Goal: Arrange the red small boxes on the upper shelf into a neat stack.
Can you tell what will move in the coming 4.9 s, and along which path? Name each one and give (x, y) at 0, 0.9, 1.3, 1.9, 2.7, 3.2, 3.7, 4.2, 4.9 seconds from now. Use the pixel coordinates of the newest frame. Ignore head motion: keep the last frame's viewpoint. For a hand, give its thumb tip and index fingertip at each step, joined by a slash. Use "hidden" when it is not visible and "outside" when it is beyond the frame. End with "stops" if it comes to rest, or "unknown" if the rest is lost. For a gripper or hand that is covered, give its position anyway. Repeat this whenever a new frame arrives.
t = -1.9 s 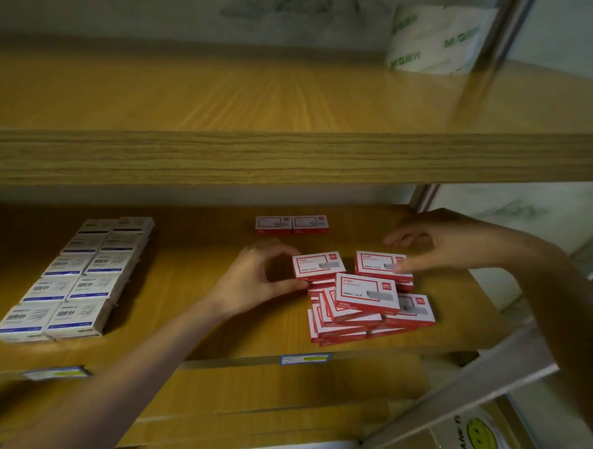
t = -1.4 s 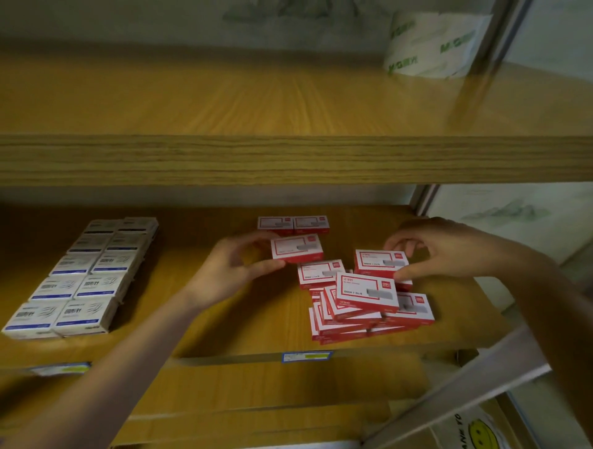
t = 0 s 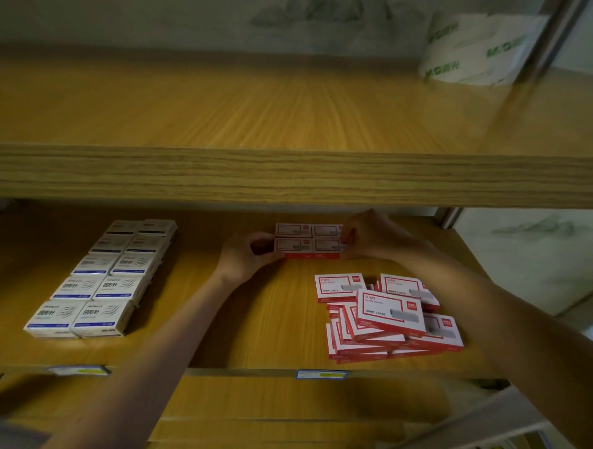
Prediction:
small red staple box: (340, 285) (339, 285) (311, 260) (293, 227) stops
small red staple box: (404, 285) (407, 287) (396, 267) (337, 226) (332, 227) stops
small red staple box: (390, 310) (390, 310) (390, 310) (390, 310) (390, 310) (390, 310) (392, 305) (397, 250) (347, 238)
small red staple box: (364, 327) (364, 327) (364, 327) (364, 327) (364, 327) (364, 327) (367, 322) (354, 295) (291, 240)
left hand: (283, 251)/(279, 235) (329, 303)/(327, 271) (295, 272)/(298, 244) (280, 235)/(280, 218) (281, 236)/(280, 217) (318, 269)/(318, 252) (371, 351)/(353, 301) (342, 316)/(334, 282) (278, 251)/(276, 232)
right hand: (341, 252)/(341, 238) (413, 304)/(405, 279) (405, 282)/(392, 252) (349, 232)/(345, 214) (341, 233)/(337, 219) (377, 245)/(373, 242) (396, 344)/(386, 295) (401, 271)/(398, 234) (350, 250)/(349, 224)

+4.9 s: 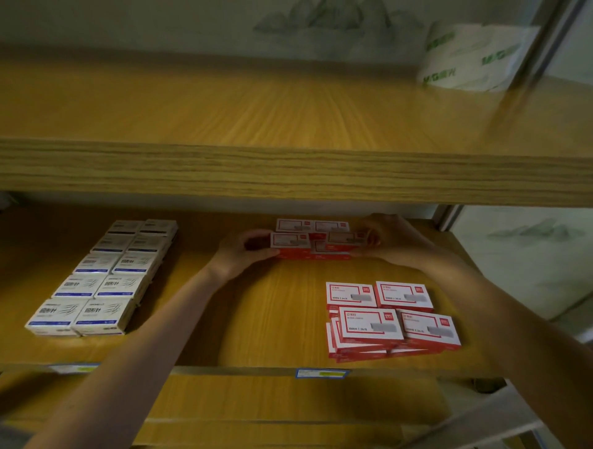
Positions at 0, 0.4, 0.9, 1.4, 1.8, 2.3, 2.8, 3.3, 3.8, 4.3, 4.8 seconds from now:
small red staple box: (347, 239) (335, 242) stops
small red staple box: (350, 293) (350, 293) (350, 293) (350, 293) (353, 295) (349, 291) (289, 268) (289, 266) (294, 263) stops
small red staple box: (404, 294) (404, 294) (404, 294) (404, 294) (402, 294) (402, 294) (375, 265) (339, 269) (334, 264) stops
left hand: (278, 251)/(276, 233) (280, 252)/(273, 233) (282, 251)/(275, 233) (321, 292)/(318, 263) (332, 303)/(334, 278) (330, 300)/(330, 279) (274, 275)/(273, 254) (282, 276)/(274, 253) (284, 268)/(277, 251) (297, 275)/(287, 252) (332, 316)/(334, 280)
right hand: (350, 251)/(349, 225) (344, 252)/(343, 231) (341, 248)/(340, 234) (394, 263)/(390, 248) (423, 304)/(409, 280) (419, 304)/(401, 285) (389, 271)/(377, 249) (351, 276)/(346, 257) (347, 272)/(347, 255) (373, 264)/(369, 247) (421, 311)/(403, 285)

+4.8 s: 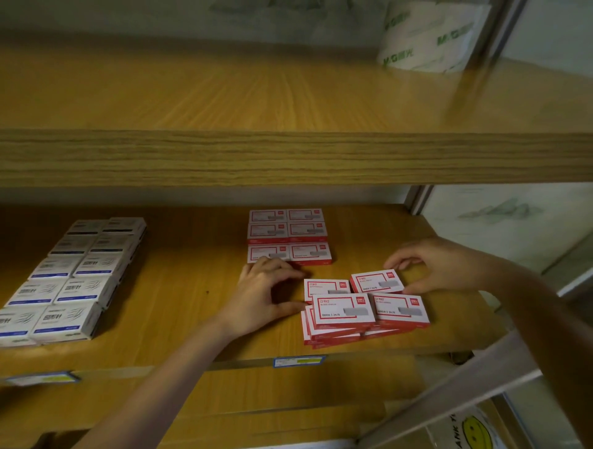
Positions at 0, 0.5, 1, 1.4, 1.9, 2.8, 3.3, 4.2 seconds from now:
small red staple box: (327, 288) (307, 274) (265, 251) stops
small red staple box: (377, 281) (372, 270) (321, 247) (311, 247) stops
small red staple box: (343, 308) (343, 308) (343, 308) (343, 308) (343, 308) (335, 302) (266, 278) (269, 275)
small red staple box: (400, 308) (400, 308) (400, 308) (400, 308) (400, 308) (397, 308) (371, 268) (312, 271)
left hand: (306, 304)/(309, 269) (292, 288)/(290, 253) (248, 261)/(245, 238) (252, 258)/(249, 242) (254, 256)/(249, 240) (330, 320)/(324, 283) (257, 289)/(254, 262) (259, 287)/(250, 260)
right hand: (393, 293)/(376, 269) (387, 281)/(375, 263) (334, 255)/(331, 230) (325, 257)/(323, 231) (321, 251)/(323, 234) (404, 332)/(396, 295) (377, 286)/(369, 257) (322, 282)/(318, 261)

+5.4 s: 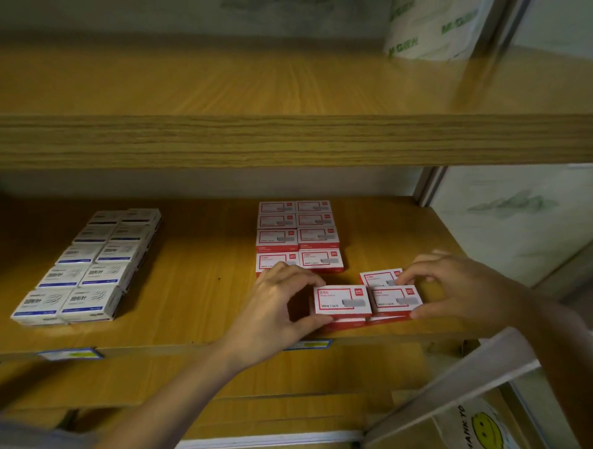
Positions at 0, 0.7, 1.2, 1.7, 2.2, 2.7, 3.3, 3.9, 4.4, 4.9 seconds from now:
small red staple box: (342, 300) (275, 258) stops
small red staple box: (396, 298) (350, 256) (322, 254) stops
small red staple box: hidden (337, 310) (337, 310) (337, 310) (336, 310) (282, 286) (277, 283) (274, 280) (265, 283) (265, 283)
small red staple box: (382, 278) (382, 278) (382, 278) (382, 278) (385, 281) (382, 270) (330, 280) (322, 278) (322, 292) (322, 292)
small red staple box: hidden hidden hidden hidden hidden (343, 313) (343, 313) (343, 313) (341, 313) (327, 309)
left hand: (334, 319)/(328, 281) (265, 272)/(258, 246) (266, 267)/(258, 244) (293, 292)/(284, 260) (322, 331)/(321, 293) (270, 303)/(268, 271) (265, 300)/(257, 271) (265, 295)/(252, 273) (337, 336)/(324, 293) (317, 328)/(313, 294)
right hand: (401, 311)/(387, 280) (358, 268)/(350, 245) (331, 265)/(328, 239) (368, 256)/(359, 247) (401, 295)/(389, 268) (400, 283)/(388, 258) (345, 291)/(339, 262) (335, 287)/(342, 267) (403, 324)/(388, 285) (401, 316)/(389, 285)

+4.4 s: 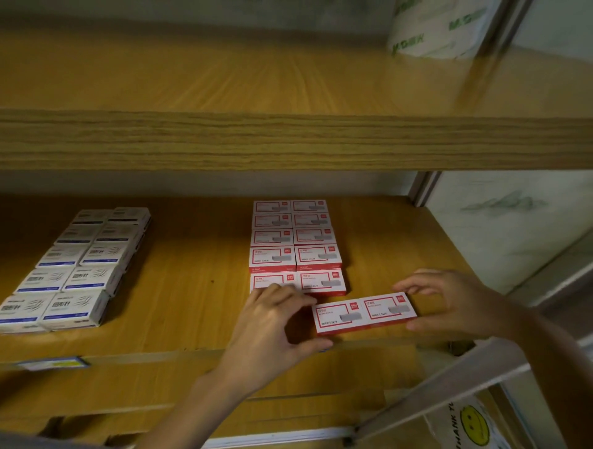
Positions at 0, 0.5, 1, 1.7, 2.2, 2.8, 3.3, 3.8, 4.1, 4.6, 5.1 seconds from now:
small red staple box: (339, 316) (325, 312) (270, 282) stops
small red staple box: (389, 308) (387, 304) (336, 279) (321, 275) stops
left hand: (337, 341)/(322, 296) (317, 334)/(311, 298) (261, 300)/(255, 269) (256, 295)/(251, 265) (248, 248)/(234, 233) (239, 228)/(265, 224) (247, 216)/(278, 224) (244, 190)/(268, 198) (246, 185)/(276, 201) (247, 189)/(271, 197) (246, 191)/(277, 197)
right hand: (402, 327)/(386, 288) (400, 319)/(388, 288) (349, 293)/(337, 258) (332, 289)/(335, 256) (354, 240)/(351, 232) (355, 229)/(323, 243) (338, 214)/(305, 228) (336, 184)/(307, 210) (328, 189)/(308, 216) (327, 185)/(302, 203) (328, 184)/(306, 209)

